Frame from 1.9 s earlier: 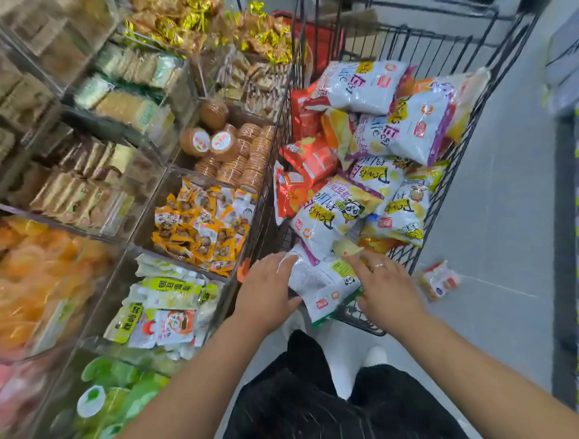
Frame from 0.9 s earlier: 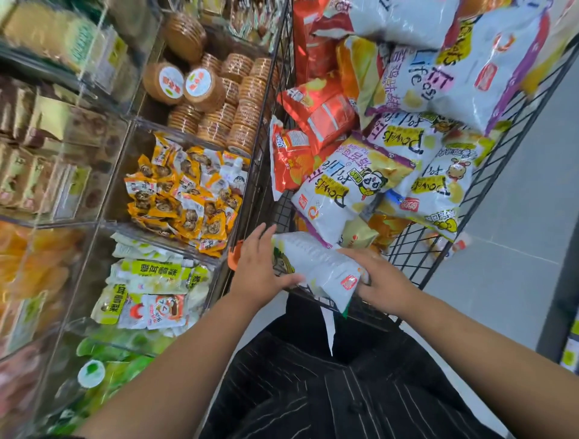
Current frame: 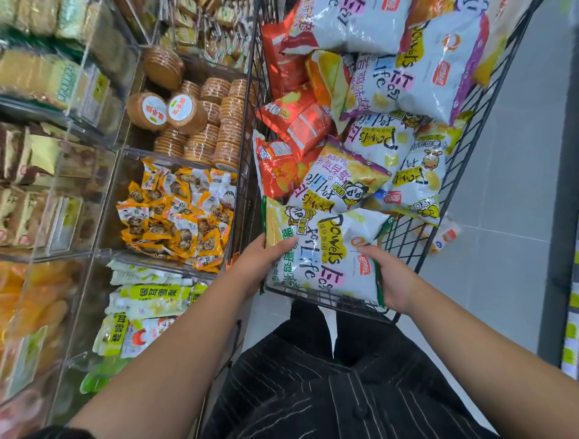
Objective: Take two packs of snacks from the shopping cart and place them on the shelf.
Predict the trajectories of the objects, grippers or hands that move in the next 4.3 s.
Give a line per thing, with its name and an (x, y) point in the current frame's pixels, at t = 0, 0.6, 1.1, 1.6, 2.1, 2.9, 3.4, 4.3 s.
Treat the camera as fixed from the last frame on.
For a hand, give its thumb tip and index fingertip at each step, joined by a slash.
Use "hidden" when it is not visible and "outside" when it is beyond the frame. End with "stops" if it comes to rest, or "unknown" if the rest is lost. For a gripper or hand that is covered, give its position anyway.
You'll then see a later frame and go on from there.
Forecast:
white snack bag with green trim: (326, 253) (269, 206) (266, 201) (266, 195) (271, 197) (263, 204) (293, 204) outside
white snack bag with purple trim: (337, 181) (337, 181) (336, 193) (344, 208) (334, 220) (337, 241) (373, 253) outside
left hand: (301, 239)/(291, 234) (248, 218)/(266, 222) (242, 216)/(250, 223) (242, 216)/(241, 218) (243, 218)/(235, 221) (230, 233)/(229, 231) (268, 248)/(260, 204) outside
right hand: (354, 248)/(344, 245) (349, 217)/(360, 215) (336, 171)/(368, 191) (355, 205)/(373, 200) (334, 221)/(344, 195) (318, 237)/(348, 216) (371, 238)/(397, 238) outside

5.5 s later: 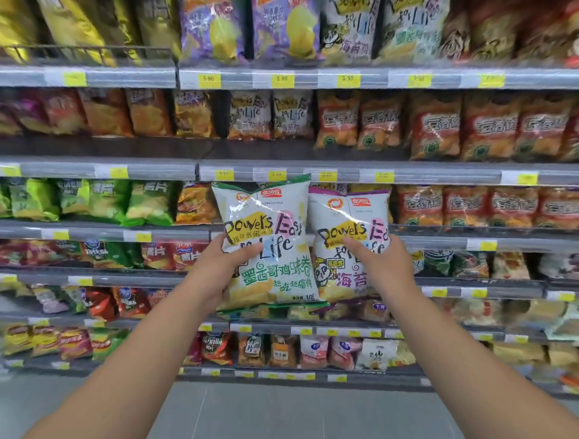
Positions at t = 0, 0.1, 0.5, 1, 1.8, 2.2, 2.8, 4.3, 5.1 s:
white snack bag with green trim: (267, 244) (273, 223) (274, 168) (260, 141) (238, 130) (240, 130) (241, 128) (238, 125) (243, 124)
white snack bag with purple trim: (350, 243) (353, 222) (344, 162) (320, 134) (287, 126) (283, 123) (285, 120) stops
left hand: (261, 240)/(252, 227) (267, 222)/(258, 211) (271, 162)/(264, 155) (258, 133)/(252, 132) (233, 110)/(221, 123) (234, 113)/(216, 114) (241, 108)/(222, 112) (232, 119)/(217, 104) (247, 132)/(218, 112)
right hand: (343, 227)/(369, 231) (347, 209)/(373, 214) (339, 150)/(358, 158) (315, 119)/(333, 125) (287, 116)/(309, 127) (280, 136)/(298, 129) (280, 132)/(299, 120) (282, 135)/(282, 129) (288, 131)/(291, 130)

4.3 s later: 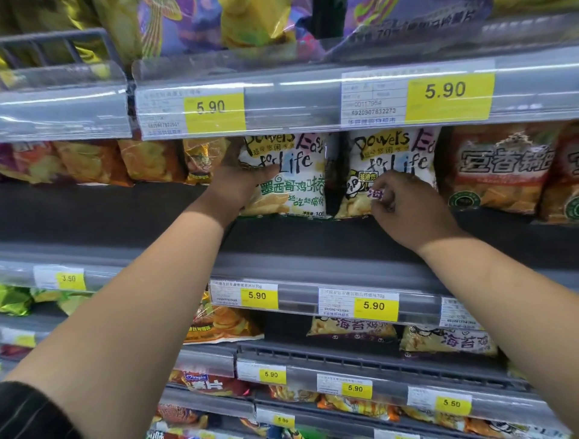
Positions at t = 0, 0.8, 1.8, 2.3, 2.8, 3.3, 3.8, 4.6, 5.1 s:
white snack bag with green trim: (285, 172) (296, 171) (303, 169) (304, 165) (304, 165) hidden hidden hidden hidden
white snack bag with purple trim: (389, 167) (388, 168) (400, 168) (400, 178) (400, 178) hidden hidden hidden hidden
left hand: (276, 167)/(249, 139) (303, 191)/(250, 153) (316, 210)/(316, 189) (304, 230)/(294, 202) (207, 432)/(158, 393) unknown
right hand: (374, 198)/(373, 184) (385, 188)/(392, 184) (386, 200)/(389, 184) (347, 220)/(351, 204) (242, 371)/(227, 319) unknown

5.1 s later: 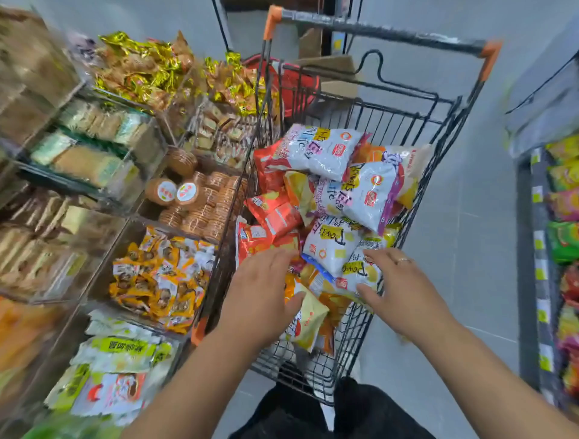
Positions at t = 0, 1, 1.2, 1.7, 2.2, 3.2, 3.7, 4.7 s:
white snack bag with red trim: (317, 150) (317, 150) (317, 150) (325, 151) (322, 156) (299, 168) (299, 241) outside
white snack bag with purple trim: (360, 193) (362, 187) (364, 183) (380, 184) (383, 185) (383, 186) (379, 267) outside
left hand: (304, 287)/(293, 249) (307, 210)/(302, 183) (303, 208)/(296, 182) (318, 157)/(314, 120) (318, 149)/(304, 138) (303, 163)/(280, 145) (297, 221)/(282, 207) outside
right hand: (354, 279)/(363, 246) (327, 192)/(333, 201) (337, 176)/(344, 188) (362, 191)/(373, 189) (364, 193)/(374, 189) (375, 198)/(385, 191) (389, 266)/(395, 252) unknown

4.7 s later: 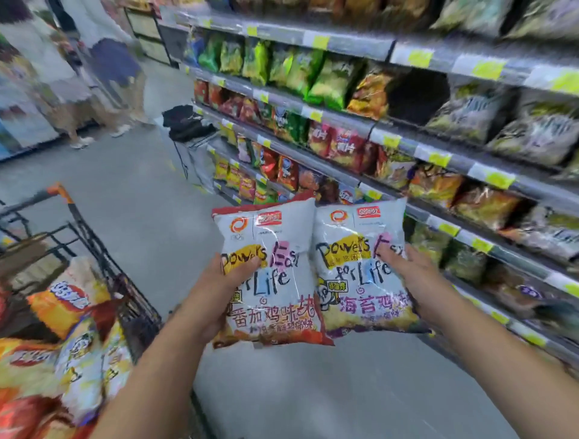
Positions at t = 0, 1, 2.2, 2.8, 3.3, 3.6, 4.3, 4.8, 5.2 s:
white snack bag with red trim: (270, 274) (386, 74) (457, 12) outside outside outside outside outside outside
white snack bag with purple trim: (364, 267) (493, 94) outside outside outside outside outside outside outside
left hand: (263, 263)/(255, 254) (392, 42)/(377, 49) outside outside outside outside (459, 28)/(456, 18) (461, 23)/(457, 11) (415, 51)/(404, 36)
right hand: (379, 236)/(385, 229) (543, 46)/(543, 73) outside (553, 8)/outside (552, 11)/outside (549, 11)/outside (517, 34)/(537, 22) (513, 28)/(532, 15) (449, 62)/(459, 39)

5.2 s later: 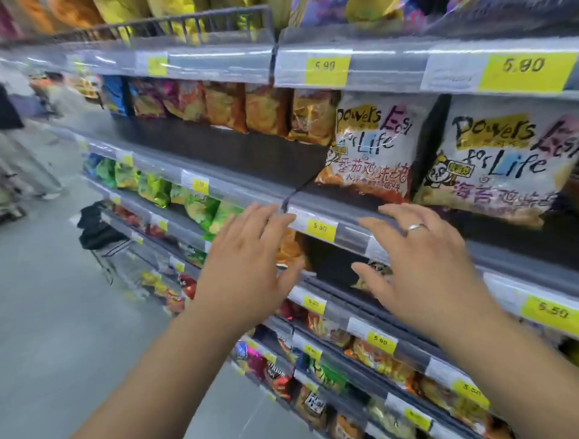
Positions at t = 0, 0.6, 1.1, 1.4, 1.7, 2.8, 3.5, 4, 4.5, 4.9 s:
left hand: (300, 259)/(287, 221) outside unknown
right hand: (360, 269)/(369, 227) outside unknown

